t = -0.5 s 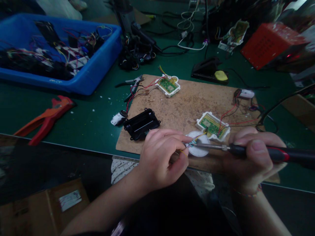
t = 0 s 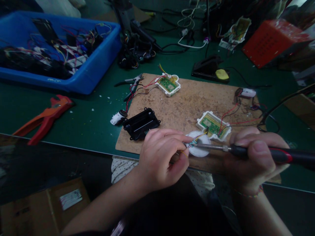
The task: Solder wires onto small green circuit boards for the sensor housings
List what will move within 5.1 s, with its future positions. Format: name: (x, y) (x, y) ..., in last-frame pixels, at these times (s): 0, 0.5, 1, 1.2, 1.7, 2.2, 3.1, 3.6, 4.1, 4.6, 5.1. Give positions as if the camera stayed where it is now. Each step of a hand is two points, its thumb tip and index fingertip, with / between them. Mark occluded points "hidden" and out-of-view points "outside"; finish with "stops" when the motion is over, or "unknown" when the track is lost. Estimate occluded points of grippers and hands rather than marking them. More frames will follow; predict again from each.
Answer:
red and black soldering iron: (255, 153) (263, 153) (234, 147) (234, 147) (234, 148) (234, 149) (235, 148) (278, 147) (260, 152) (254, 152) (254, 152)
left hand: (185, 150)/(187, 154) (185, 151)/(187, 153) (186, 151)/(187, 154) (185, 152)/(187, 153) (177, 149)/(184, 147) (184, 146)/(186, 147) (187, 148)/(188, 150) (185, 149)/(186, 152) stops
right hand: (253, 142)/(241, 150) (267, 143)/(251, 151) (198, 140)/(214, 119) (197, 139)/(212, 118) (198, 139)/(212, 119) (198, 140)/(212, 119) (201, 139)/(218, 118) (311, 149)/(276, 139) (260, 143)/(245, 149) (251, 141)/(239, 147) (248, 142)/(238, 147)

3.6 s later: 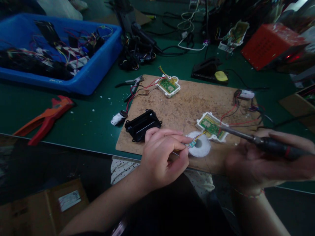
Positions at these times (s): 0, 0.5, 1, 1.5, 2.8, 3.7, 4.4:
red and black soldering iron: (276, 147) (258, 152) (252, 152) (252, 152) (264, 137) (228, 144) (228, 144)
left hand: (185, 149)/(185, 153) (185, 149)/(186, 151) (185, 149)/(186, 152) (185, 150)/(186, 152) (185, 149)/(186, 152) (185, 149)/(187, 151) (168, 153)/(177, 156)
right hand: (307, 149)/(273, 139) (257, 144)/(243, 149) (249, 141)/(237, 147) (246, 142)/(236, 147) (257, 133)/(246, 122) (196, 141)/(212, 118) (196, 141)/(213, 117)

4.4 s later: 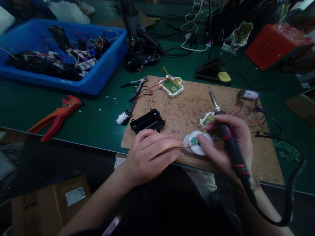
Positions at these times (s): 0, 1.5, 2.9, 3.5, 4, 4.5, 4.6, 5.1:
red and black soldering iron: (230, 143) (272, 143) (248, 152) (248, 152) (272, 154) (310, 144) outside (293, 25)
left hand: (171, 151)/(180, 154) (187, 146)/(188, 148) (187, 146)/(187, 149) (187, 147)/(188, 150) (187, 146)/(189, 150) (186, 146)/(189, 150) (185, 146)/(189, 150) (184, 145)/(188, 150)
right hand: (199, 139)/(215, 116) (265, 135)/(252, 124) (252, 145)/(241, 149) (251, 145)/(240, 149) (307, 150)/(269, 149) unknown

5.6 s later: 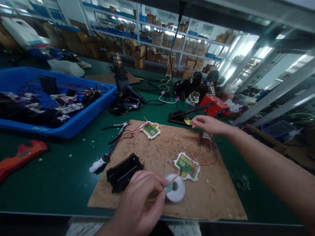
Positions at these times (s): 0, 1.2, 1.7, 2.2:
black plastic sensor housing: (125, 172) (147, 154) (38, 85) hidden
left hand: (159, 192)/(162, 198) (137, 113)/(152, 121) outside/(12, 22) (102, 93)/(102, 90)
right hand: (192, 124)/(190, 126) (134, 130)/(138, 132) (194, 152)/(191, 136) (216, 183)/(215, 176)

